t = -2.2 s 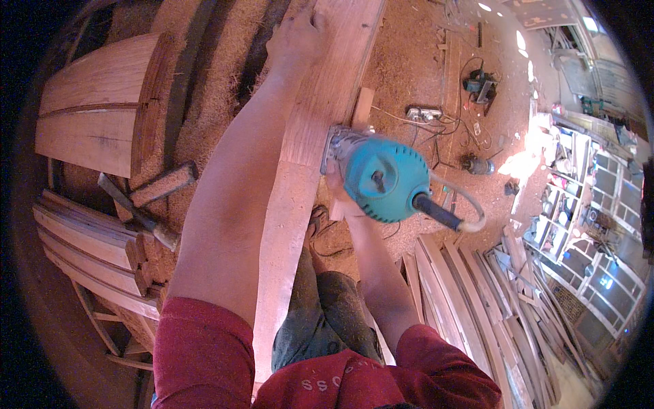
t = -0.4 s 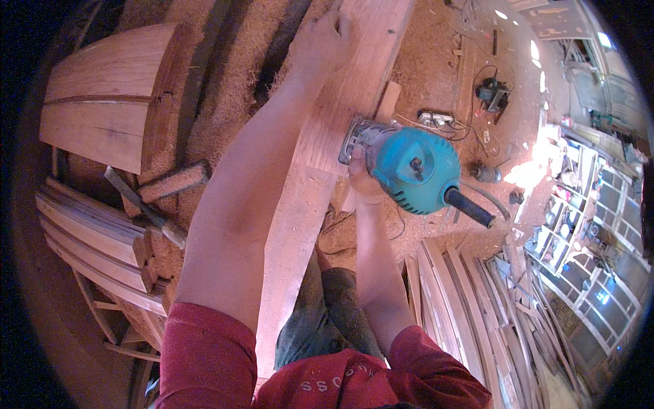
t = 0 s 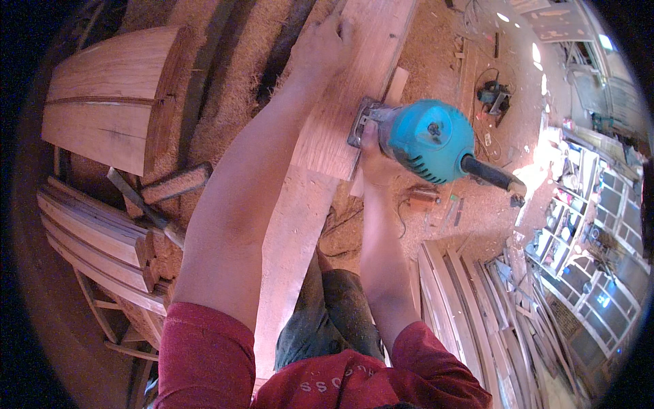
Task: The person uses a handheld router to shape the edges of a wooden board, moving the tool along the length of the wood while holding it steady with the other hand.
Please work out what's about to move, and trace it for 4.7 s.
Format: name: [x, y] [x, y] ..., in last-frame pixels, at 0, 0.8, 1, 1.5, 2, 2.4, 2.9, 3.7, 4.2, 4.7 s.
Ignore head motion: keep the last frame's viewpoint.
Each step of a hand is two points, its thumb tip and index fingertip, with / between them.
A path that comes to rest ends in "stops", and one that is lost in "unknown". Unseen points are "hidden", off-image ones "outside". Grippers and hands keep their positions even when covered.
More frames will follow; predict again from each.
teal handheld router: [419, 136] [440, 67] [443, 51] [444, 20] [436, 11] [410, 1] outside outside outside outside
left hand: [348, 24]/[334, 18] [349, 25]/[335, 18] [349, 25]/[335, 17] [348, 26]/[333, 15] [347, 24]/[328, 12] [342, 25]/[326, 20] [341, 27]/[323, 27] [339, 32]/[319, 27] [337, 40]/[316, 34] [336, 41]/[318, 31]
right hand: [363, 124]/[391, 112] [385, 58]/[431, 54] [393, 43]/[441, 42] [409, 9]/[459, 17] outside outside outside outside outside outside

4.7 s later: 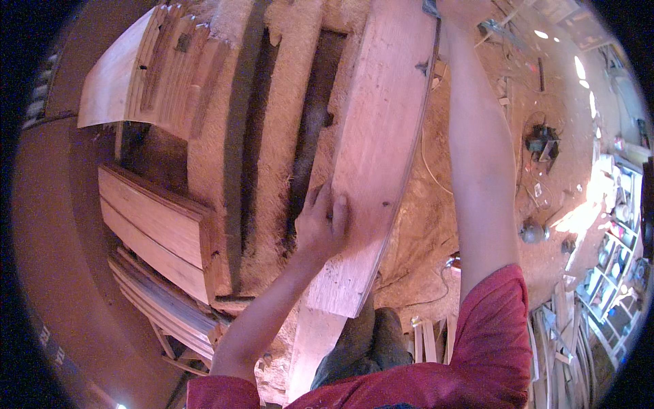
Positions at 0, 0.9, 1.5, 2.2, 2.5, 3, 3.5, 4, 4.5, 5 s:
teal handheld router: [431, 7] [349, 272] [372, 360] [497, 389] [517, 388] [581, 330] [614, 244] [633, 209] [622, 169] [629, 181]
wide wooden board: [380, 138] [380, 138] [341, 180] [318, 334] [280, 367] [184, 312] [179, 282] [150, 253] [144, 194] [146, 160]
left hand: [341, 199]/[327, 179] [333, 181]/[327, 164] [373, 184]/[342, 139] [325, 365]/[323, 307] [286, 405]/[259, 343] [211, 333]/[158, 304] [188, 278]/[166, 286] [151, 244]/[138, 254] [145, 173]/[133, 186] [131, 131]/[121, 152]
right hand: outside [350, 270]/[385, 242] [362, 360]/[374, 345] [498, 385]/[506, 377] [522, 389]/[527, 376] [592, 327]/[589, 316] [628, 233]/[615, 228] [641, 192]/[632, 186] [631, 153]/[621, 142] [631, 159]/[622, 153]

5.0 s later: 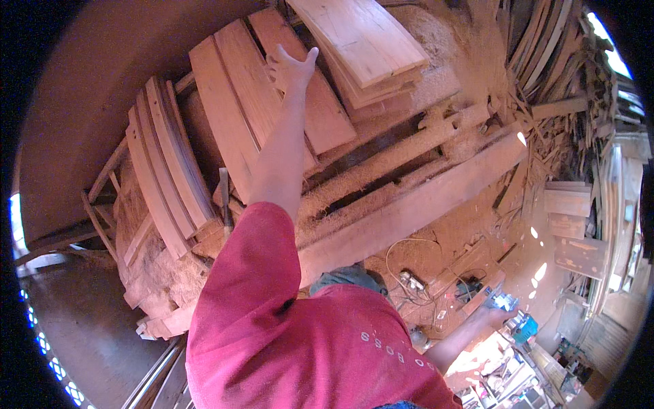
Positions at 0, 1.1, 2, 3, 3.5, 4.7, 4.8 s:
teal handheld router: [511, 315] [428, 279] [393, 267] [286, 282] [203, 306] [197, 299] [193, 300]
left hand: [317, 56]/[287, 50] [476, 339]/[490, 318] [197, 251]/[203, 237] [288, 301]/[288, 281] [197, 307]/[190, 297] [190, 297]/[189, 292] [187, 300]/[187, 295]
right hand: [518, 306]/[515, 303] [423, 285]/[438, 272] [401, 269]/[394, 248] [297, 279]/[274, 275] [309, 293]/[315, 289] [378, 283]/[384, 278] [376, 285]/[383, 280]

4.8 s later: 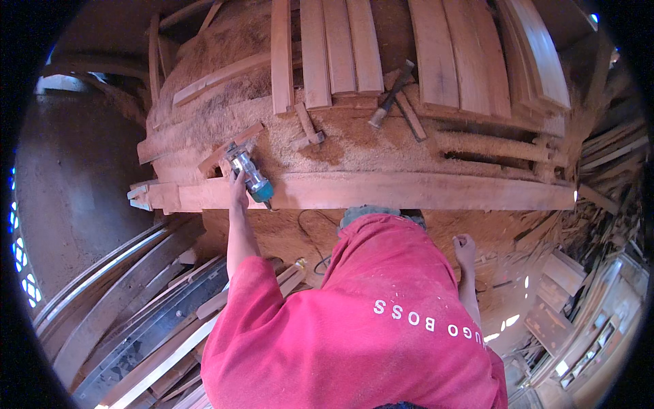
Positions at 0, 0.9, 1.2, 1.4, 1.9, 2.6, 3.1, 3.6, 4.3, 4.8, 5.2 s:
narrow wooden rail with two holes: [315, 51] [316, 34] [322, 58] [315, 72] [350, 102] [508, 223] [510, 221] [502, 206] [527, 206] stops
narrow wooden rail with dark knot: [366, 46] [366, 46] [366, 46] [366, 46] [366, 46] [366, 46] [366, 46] [366, 46] [366, 46] [366, 46] [365, 18]
left hand: [243, 168]/[242, 164] [330, 104]/[301, 76] [316, 124]/[325, 113] [330, 132]/[331, 130] [334, 215]/[328, 194] [379, 211]/[405, 185] [407, 231]/[424, 195] [405, 210]/[419, 188] [457, 213]/[469, 189] [426, 143]/[412, 123] [380, 89]/[365, 65]
right hand: [454, 238]/[457, 237] [445, 256]/[447, 258] [433, 266]/[436, 268] [436, 256]/[440, 257] [454, 218]/[452, 220] [496, 208]/[483, 192] [488, 204]/[475, 194] [479, 205]/[479, 206] [500, 214]/[505, 213] [474, 252]/[472, 256] [469, 246]/[470, 247]

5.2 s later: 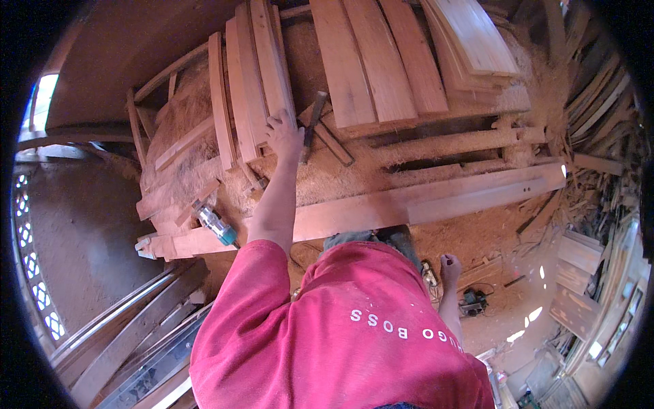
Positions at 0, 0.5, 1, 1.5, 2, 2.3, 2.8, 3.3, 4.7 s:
narrow wooden rail with dark knot: [272, 66] [277, 95] [281, 105] [362, 138] [435, 202] [466, 198] [491, 192] [489, 190] [484, 200]
left hand: [301, 128]/[281, 111] [288, 164]/[283, 152] [311, 174]/[292, 175] [308, 252]/[298, 228] [347, 241]/[347, 206] [385, 232]/[387, 198] [419, 225]/[424, 193] [423, 226]/[427, 197] [274, 78]/[297, 76]
right hand: [442, 255]/[445, 256] [432, 245]/[435, 243] [434, 235]/[438, 232] [421, 210]/[422, 204] [451, 201]/[444, 200] [473, 195]/[472, 201] [499, 193]/[493, 198] [499, 193]/[494, 195] [453, 262]/[463, 260]

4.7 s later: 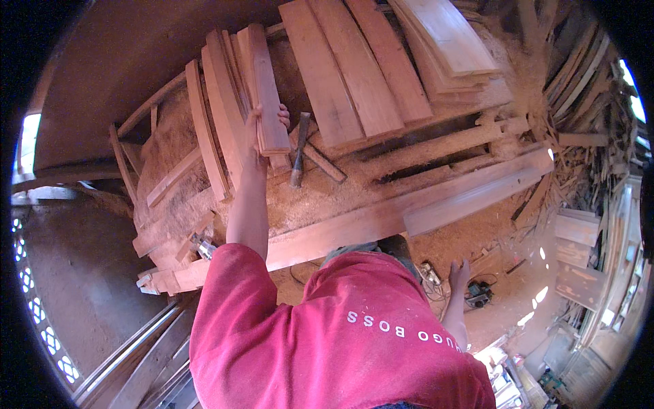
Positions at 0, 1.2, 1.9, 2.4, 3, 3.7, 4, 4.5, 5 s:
narrow grooved wooden rail: [265, 90] [463, 213] [489, 196] [492, 195] [479, 202] [479, 202] [479, 202] [479, 202] hidden
narrow grooved wooden rail: [227, 97] [227, 97] [227, 97] [227, 97] [233, 107] [241, 128] [250, 140] [370, 141] [439, 199]
left hand: [257, 106]/[279, 100] [368, 259]/[373, 217] [427, 229]/[433, 199] [427, 235]/[430, 206] [305, 145]/[279, 138] [280, 167]/[265, 165] [298, 210]/[275, 201] [337, 260]/[325, 225] [339, 264]/[333, 231]
right hand: [453, 261]/[463, 257] [440, 217]/[438, 211] [470, 201]/[477, 203] [457, 219]/[463, 219] [438, 276]/[444, 274] [437, 263]/[442, 259] [440, 260]/[443, 257] [420, 187]/[423, 168] [477, 207]/[452, 188]

